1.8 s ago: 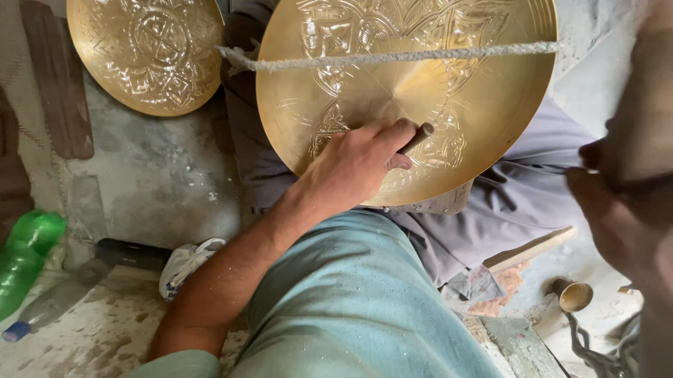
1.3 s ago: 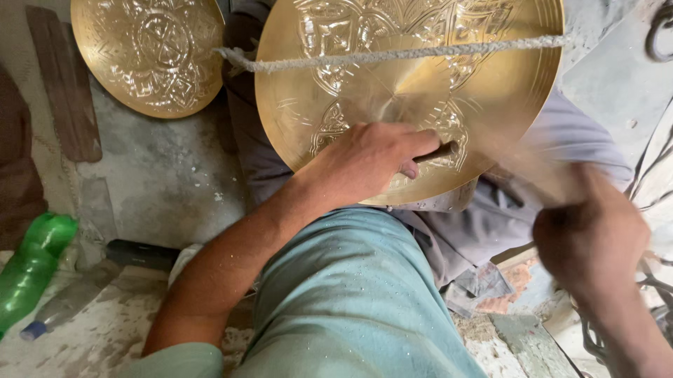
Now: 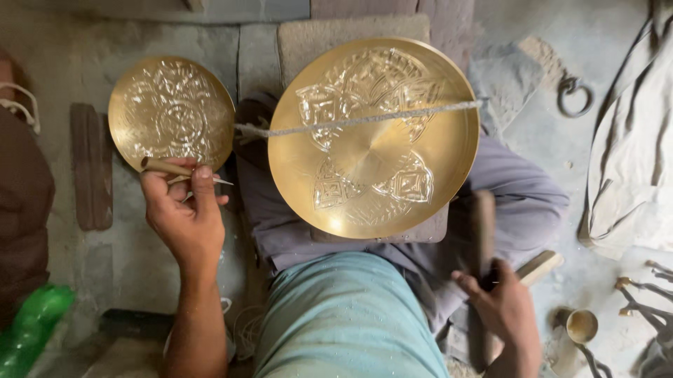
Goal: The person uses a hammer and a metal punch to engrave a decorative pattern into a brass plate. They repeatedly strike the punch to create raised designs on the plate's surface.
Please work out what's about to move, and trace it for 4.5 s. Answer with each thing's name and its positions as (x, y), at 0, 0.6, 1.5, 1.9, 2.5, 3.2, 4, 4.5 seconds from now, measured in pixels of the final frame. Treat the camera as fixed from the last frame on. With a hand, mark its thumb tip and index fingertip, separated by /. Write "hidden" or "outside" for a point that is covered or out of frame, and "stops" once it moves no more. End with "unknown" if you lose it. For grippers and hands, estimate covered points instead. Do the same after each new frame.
wooden mallet stick: (482, 268) (368, 317) (368, 317) (368, 317) (368, 317) (493, 257) (482, 170) (441, 148)
metal punch: (184, 171) (316, 19) (199, 164) (175, 100) (194, 198) (359, 188) (369, 194) (372, 191)
large engraved brass plate: (373, 139) (367, 157) (367, 147) stops
white knotted rope: (360, 120) (360, 120) (345, 161) (338, 145) (355, 134) stops
left hand: (205, 162)/(187, 158) outside (212, 147)/(209, 149) (189, 83)/(186, 100) (203, 188)/(200, 181) (370, 201)/(360, 175) (381, 207)/(368, 184) (385, 204)/(372, 185)
right hand: (461, 273)/(489, 269) (459, 153)/(450, 173) (443, 198)/(516, 194) (460, 154)/(462, 145) (444, 214)/(448, 202) (503, 295)/(525, 281) (526, 192)/(522, 157) (507, 173)/(483, 127)

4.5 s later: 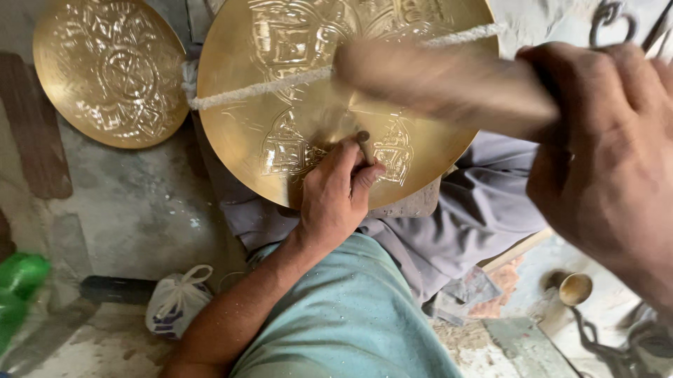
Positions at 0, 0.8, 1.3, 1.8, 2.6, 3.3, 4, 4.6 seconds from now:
wooden mallet stick: (473, 92) (434, 99) (426, 121) (432, 112) (429, 120) (487, 95) (456, 110) (542, 86)
metal punch: (367, 149) (372, 153) (375, 160) (376, 160) (379, 161) (384, 154) stops
left hand: (383, 166)/(367, 141) (384, 170)/(372, 143) (386, 172)/(374, 143) (387, 174)/(375, 149) (388, 175)/(380, 146) (390, 177)/(385, 140) stops
right hand: (558, 128)/(534, 55) (556, 145)/(562, 67) (570, 152)/(537, 89) (562, 156)/(554, 86) (577, 154)/(557, 87) (569, 156)/(587, 101) (568, 142)/(548, 98) (570, 157)/(565, 99)

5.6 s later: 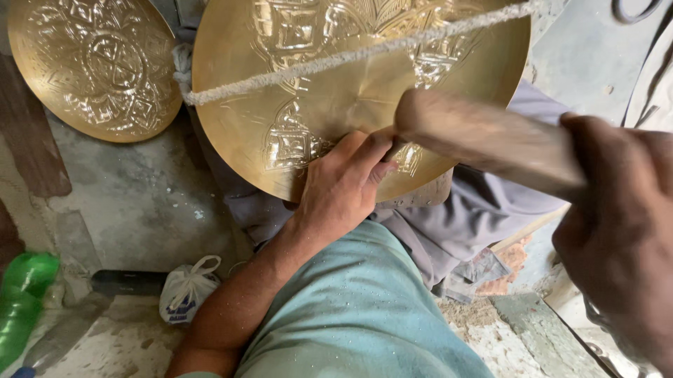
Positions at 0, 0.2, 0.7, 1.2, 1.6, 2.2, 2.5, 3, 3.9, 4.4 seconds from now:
wooden mallet stick: (510, 149) (495, 155) (520, 79) (469, 129) (468, 92) (473, 124) (469, 113) (479, 128) (483, 146) (481, 97)
metal punch: (391, 151) (384, 159) (368, 144) (369, 156) (367, 147) (373, 152) (373, 154) (372, 156) (369, 160) (348, 156)
left hand: (393, 162)/(399, 129) (390, 163)/(387, 136) (382, 163)/(363, 149) (380, 166)/(364, 145) (381, 164)/(367, 148) (382, 165)/(369, 150) (383, 164)/(371, 145) (383, 165)/(371, 137) (376, 163)/(363, 143) (370, 162)/(351, 156)
right hand: (571, 181)/(577, 121) (566, 172)/(564, 121) (553, 127)/(537, 78) (551, 134)/(538, 66) (561, 148)/(533, 73) (560, 149)/(531, 72) (563, 150)/(535, 73) (561, 154)/(534, 91) (567, 166)/(545, 111) (549, 125)/(534, 69)

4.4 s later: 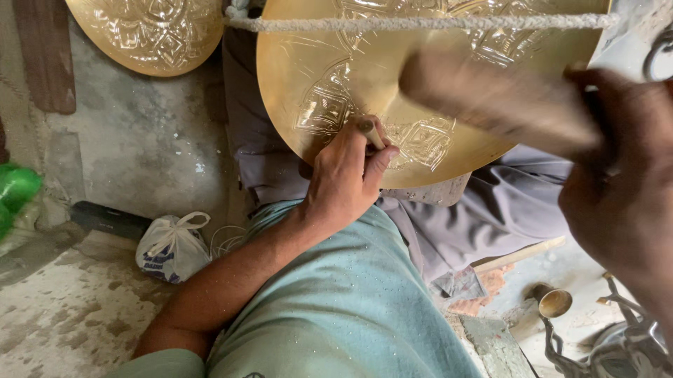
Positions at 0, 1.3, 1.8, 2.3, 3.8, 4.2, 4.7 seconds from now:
wooden mallet stick: (520, 107) (478, 95) (533, 56) (513, 61) (499, 112) (495, 138) (510, 153)
metal punch: (373, 138) (385, 140) (385, 131) (386, 132) (386, 137) (382, 141) (373, 137)
left hand: (393, 150)/(377, 138) (400, 151)/(385, 132) (400, 151)/(385, 133) (400, 152)/(386, 132) (398, 156)/(382, 147) (396, 157)/(379, 150) (386, 153)/(373, 119)
right hand: (578, 150)/(583, 89) (576, 113)/(568, 49) (588, 104)/(572, 42) (585, 120)/(551, 60) (584, 169)/(568, 102) (577, 187)/(564, 117) (580, 186)/(575, 133)

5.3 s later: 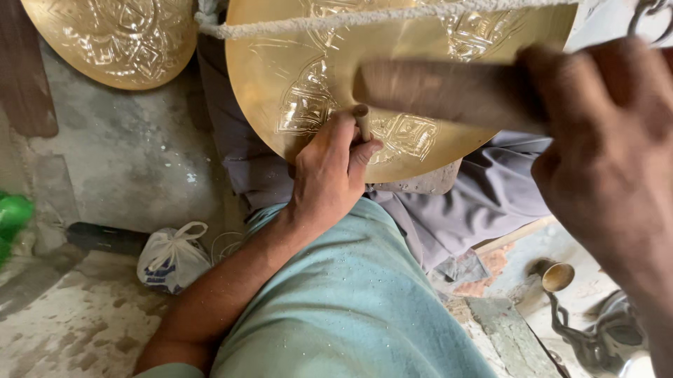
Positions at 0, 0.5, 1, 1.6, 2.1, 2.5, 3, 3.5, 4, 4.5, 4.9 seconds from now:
wooden mallet stick: (475, 96) (540, 45) (564, 22) (481, 92) (480, 98) (507, 38) (479, 106) (483, 91) (499, 89) (484, 121) (485, 133)
right hand: (552, 124)/(535, 65) (567, 105)/(542, 42) (543, 98)/(558, 26) (561, 98)/(537, 37) (560, 102)/(548, 51) (547, 115)/(548, 53) (559, 139)/(538, 84) (559, 133)/(558, 69) (564, 156)/(543, 92) (558, 165)/(548, 96) (551, 156)/(535, 108)

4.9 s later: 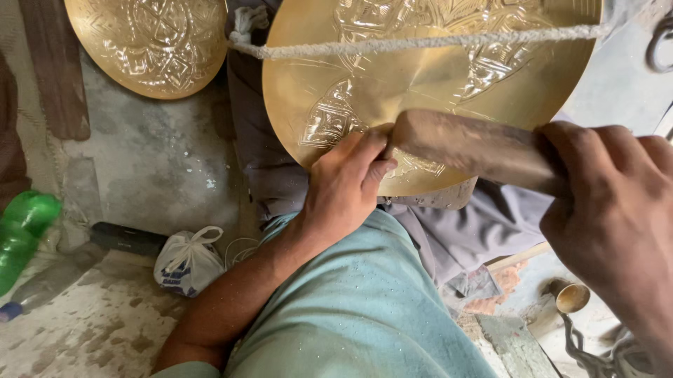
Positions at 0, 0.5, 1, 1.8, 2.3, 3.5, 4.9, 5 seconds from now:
wooden mallet stick: (503, 153) (548, 95) (559, 68) (516, 92) (513, 94) (542, 96) (500, 146) (538, 106)
metal punch: (387, 150) (382, 138) (385, 136) (388, 133) (389, 132) (391, 133) (389, 148) (395, 137)
right hand: (568, 178)/(552, 132) (564, 155)/(569, 104) (556, 143)/(574, 83) (564, 122)/(574, 56) (567, 120)/(571, 73) (571, 143)/(567, 94) (557, 176)/(566, 134) (558, 173)/(568, 130)

